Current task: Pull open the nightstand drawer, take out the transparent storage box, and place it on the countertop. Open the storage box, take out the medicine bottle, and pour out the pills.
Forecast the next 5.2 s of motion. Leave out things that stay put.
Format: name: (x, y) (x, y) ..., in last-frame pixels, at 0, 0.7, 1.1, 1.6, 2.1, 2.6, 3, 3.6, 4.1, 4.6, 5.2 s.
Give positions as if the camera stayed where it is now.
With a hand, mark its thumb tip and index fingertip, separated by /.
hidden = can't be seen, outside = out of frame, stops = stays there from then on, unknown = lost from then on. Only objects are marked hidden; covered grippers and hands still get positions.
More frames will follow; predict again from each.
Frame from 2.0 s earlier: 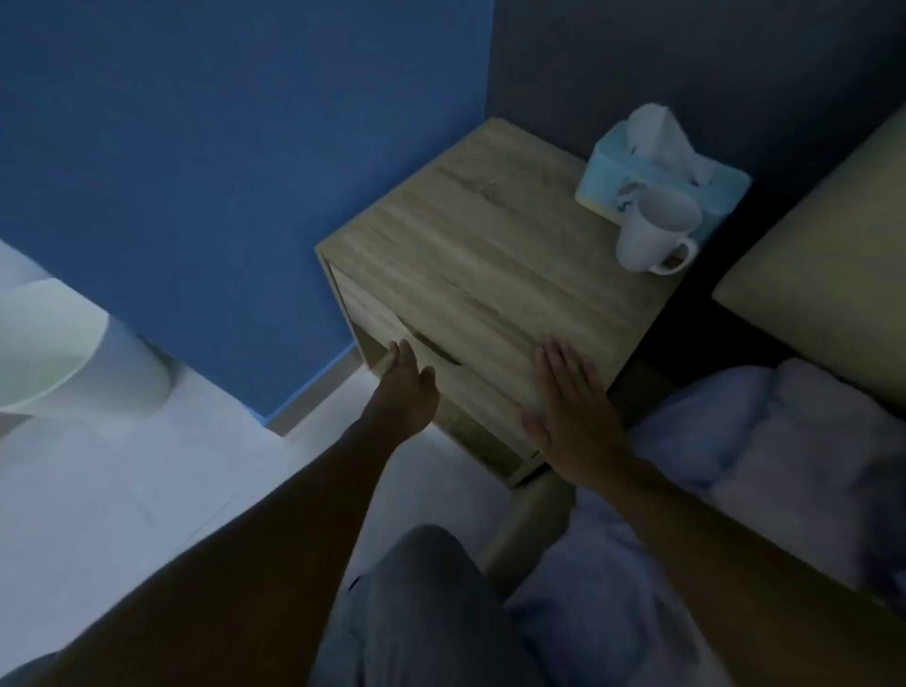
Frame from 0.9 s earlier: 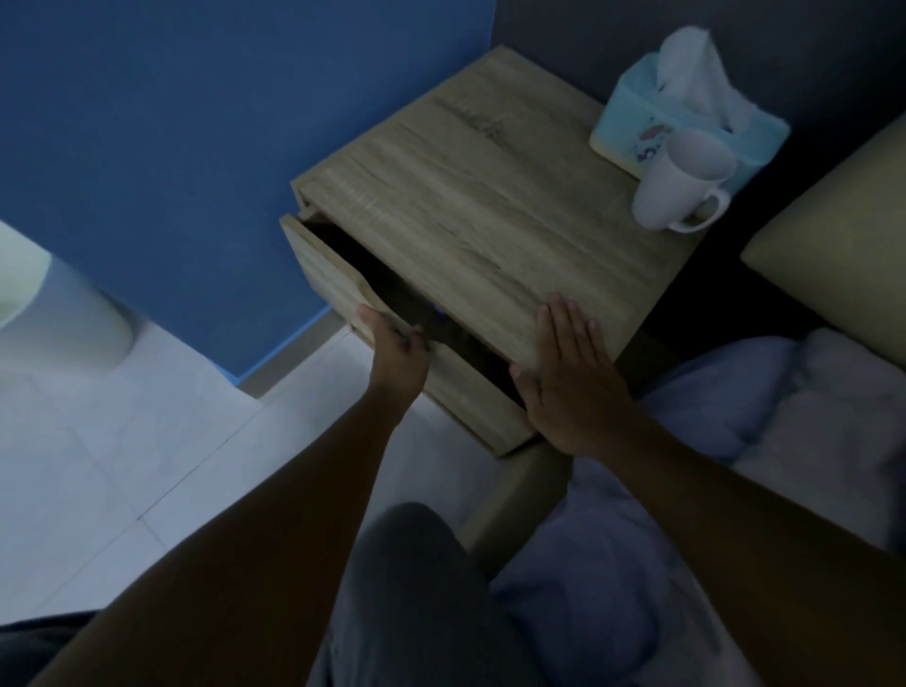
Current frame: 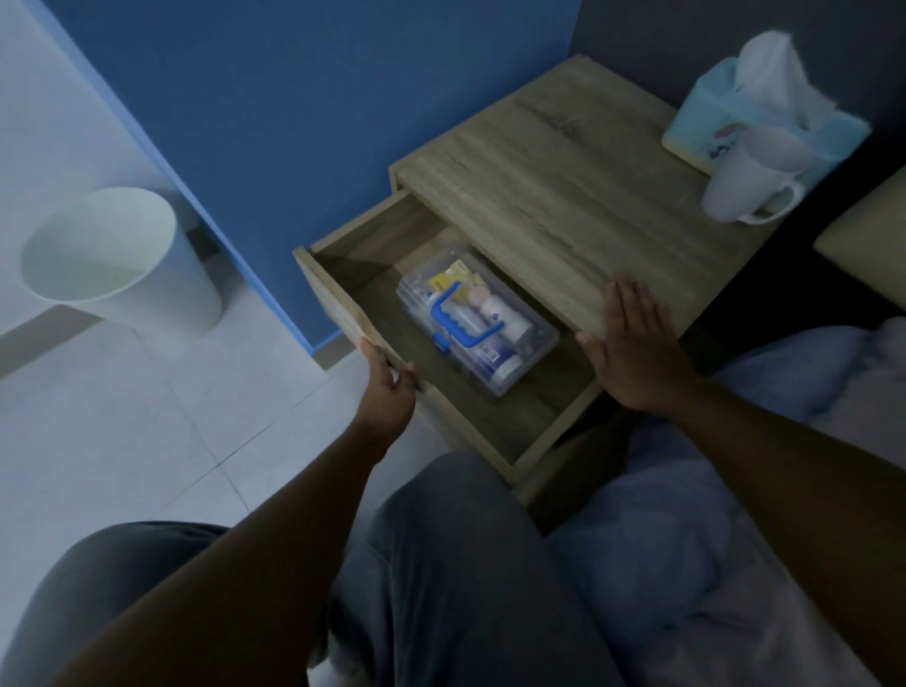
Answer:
clear storage box with blue handle: (477, 322) (477, 322) (475, 322) (464, 324) (481, 265) (520, 133) (493, 139) (487, 133) (478, 127) stops
left hand: (415, 359)/(367, 329) (418, 297)/(386, 247) (435, 274)/(415, 258) (404, 267)/(406, 278) (390, 181)/(378, 193) (438, 34)/(437, 58) (422, 62)/(421, 75) (403, 85)/(390, 82) (453, 134)/(449, 159) (440, 149)/(451, 158) (437, 182)/(428, 148)
right hand: (583, 334)/(616, 286) (498, 374)/(505, 332) (504, 343)/(559, 317) (525, 353)/(561, 328) (560, 282)/(559, 273) (600, 140)/(613, 149) (556, 135)/(572, 147) (553, 129)/(582, 114) (525, 149)/(555, 106) (499, 190)/(556, 104) (500, 193)/(551, 104)

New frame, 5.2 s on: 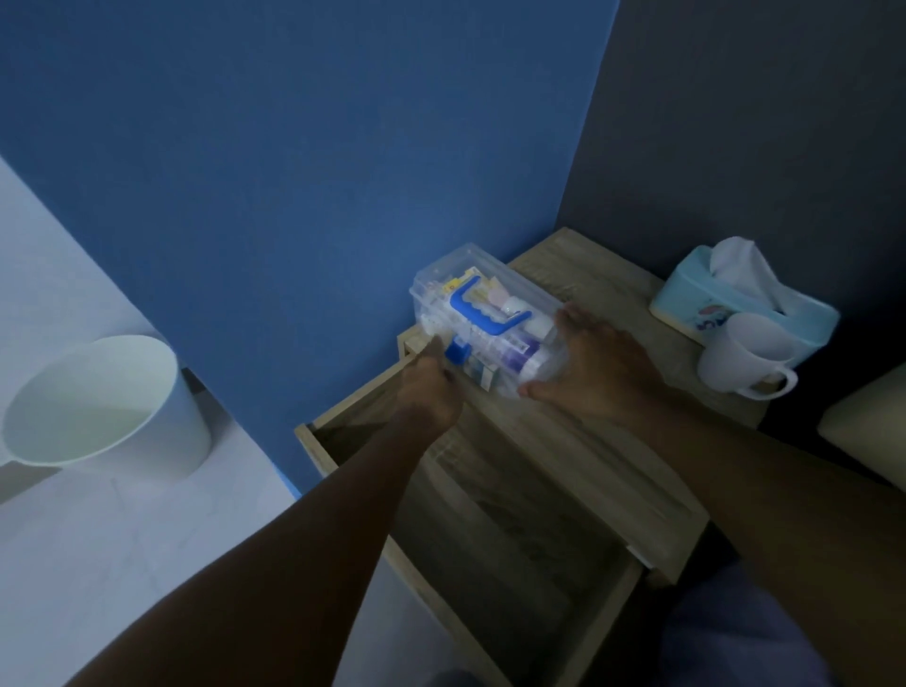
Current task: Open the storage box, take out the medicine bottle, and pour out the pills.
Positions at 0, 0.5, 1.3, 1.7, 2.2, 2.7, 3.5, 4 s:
small clear pill jar: hidden hidden hidden hidden (495, 301) (536, 322) (624, 419) (635, 433)
round pink jar cap: (497, 295) (497, 295) (497, 295) (497, 295) (495, 297) (535, 318) (621, 402) (637, 418)
left hand: (449, 368)/(439, 332) (463, 377)/(457, 303) (453, 371)/(457, 307) (456, 372)/(457, 309) (457, 368)/(458, 308) (455, 376)/(459, 309) (606, 411)/(647, 420) (606, 421)/(649, 439)
right hand: (513, 387)/(554, 303) (585, 291)/(565, 262) (608, 305)/(650, 257) (508, 280)/(503, 266) (488, 297)/(483, 283) (537, 337)/(525, 309) (633, 422)/(625, 402) (617, 437)/(625, 419)

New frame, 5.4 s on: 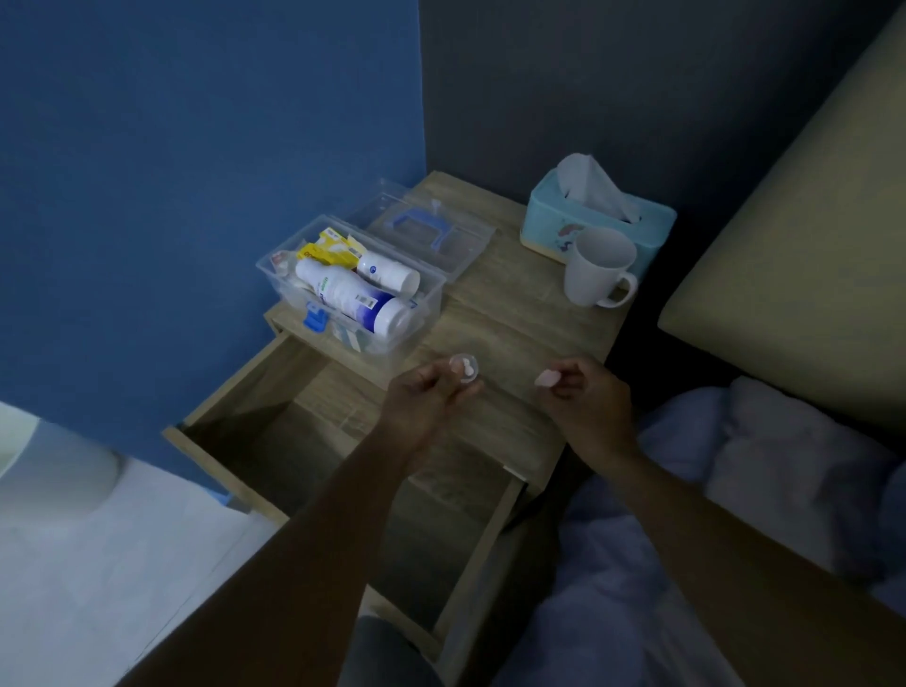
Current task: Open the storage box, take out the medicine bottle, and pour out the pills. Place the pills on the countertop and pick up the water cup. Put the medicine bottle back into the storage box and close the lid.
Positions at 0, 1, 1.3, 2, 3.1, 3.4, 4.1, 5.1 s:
small clear pill jar: (464, 368) (498, 340) stops
white mug: (599, 266) (599, 266) (599, 266) (599, 266) (560, 261) (548, 282) (536, 291) (536, 291)
left hand: (463, 361)/(472, 365) (491, 322)/(492, 325) (471, 361)/(464, 341) (476, 390)/(458, 342) (476, 387)/(459, 341) (474, 389)/(459, 342) (473, 395)/(461, 344) (304, 348)/(287, 280)
right hand: (538, 386)/(547, 374) (534, 377)/(546, 354) (537, 377)/(549, 354) (565, 321)/(572, 295) (536, 263)/(579, 221) (521, 287)/(563, 247) (516, 310)/(554, 225) (451, 232)/(467, 241)

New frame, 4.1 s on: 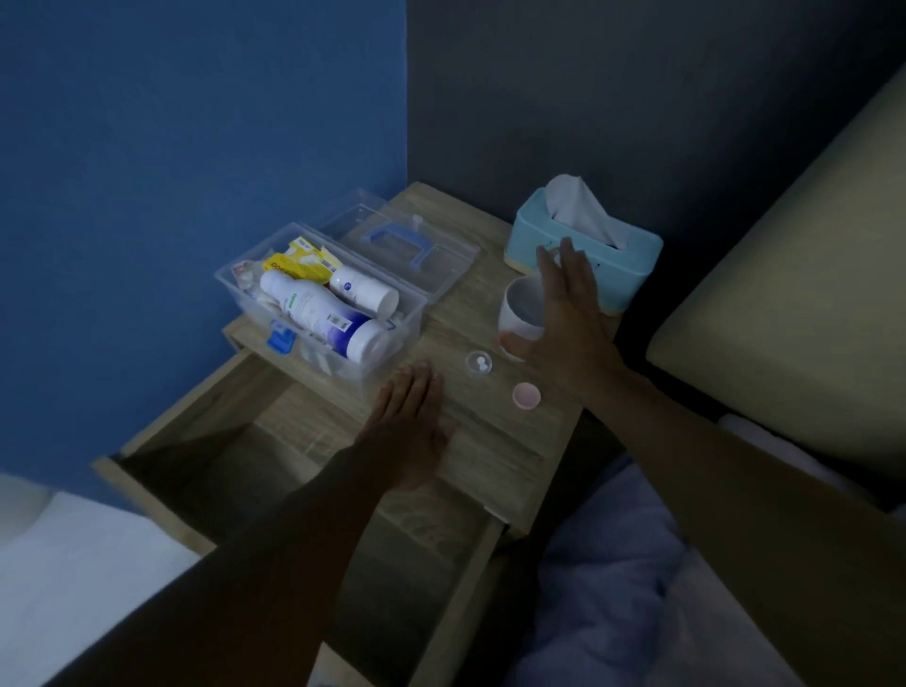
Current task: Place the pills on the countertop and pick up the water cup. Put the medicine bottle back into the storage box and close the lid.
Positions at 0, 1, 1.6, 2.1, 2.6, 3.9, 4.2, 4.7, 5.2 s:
clear storage box with blue handle: (326, 303) (324, 304) (296, 302) (310, 295) (306, 293) (308, 294) (303, 296) (314, 300) (319, 329)
left hand: (451, 426)/(440, 369) (266, 370)/(249, 295) (274, 386)/(249, 316) (295, 354)/(270, 321) (276, 348)/(235, 316) (300, 380)/(268, 320) (252, 356)/(233, 300) (242, 253)/(211, 251) (242, 293)/(229, 294)
right hand: (501, 337)/(543, 250) (434, 250)/(449, 259) (350, 304)/(350, 268) (328, 337)/(325, 302) (332, 342)/(327, 306) (335, 342)/(328, 308) (338, 328)/(341, 287) (396, 273)/(404, 291) (415, 302)/(420, 305)

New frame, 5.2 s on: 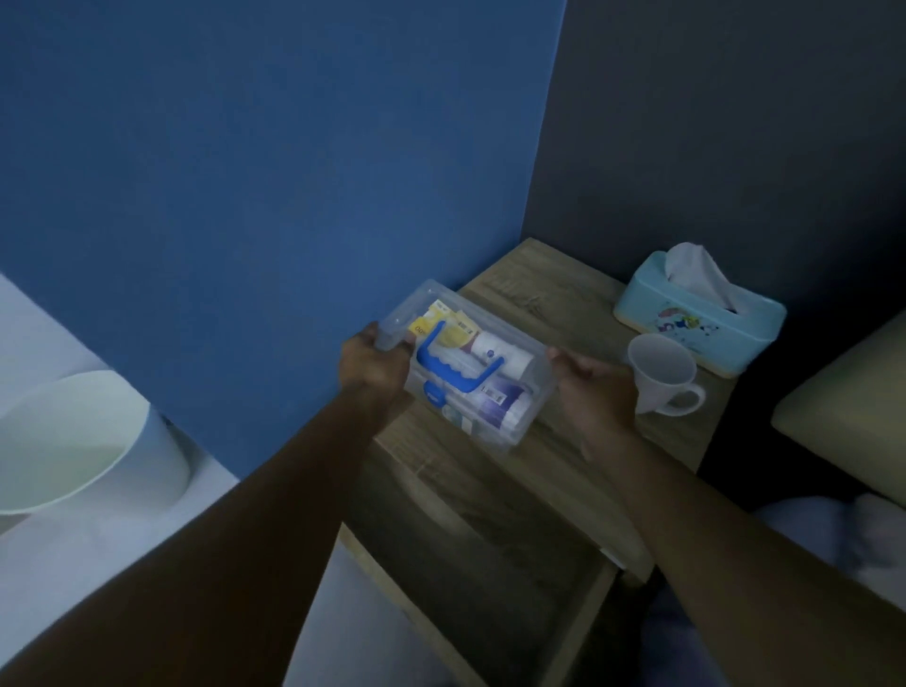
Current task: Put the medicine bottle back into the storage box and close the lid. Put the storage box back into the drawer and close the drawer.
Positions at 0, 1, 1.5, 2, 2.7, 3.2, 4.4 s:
wooden nightstand drawer: (456, 531) (456, 531) (456, 531) (456, 531) (437, 534) (441, 523) (477, 479)
clear storage box with blue handle: (467, 365) (434, 518) (454, 516) (454, 514) (457, 519) (457, 519) hidden
left hand: (410, 330)/(393, 329) (378, 474)/(371, 466) (399, 483)/(389, 481) (391, 484)/(376, 457) (389, 572)/(343, 530) (413, 568)/(384, 530) (495, 465)/(457, 439)
right hand: (554, 351)/(554, 353) (516, 526)/(515, 509) (525, 522)/(535, 506) (516, 522)/(537, 504) (570, 531)/(570, 485) (589, 531)/(583, 487) (594, 528)/(583, 484)

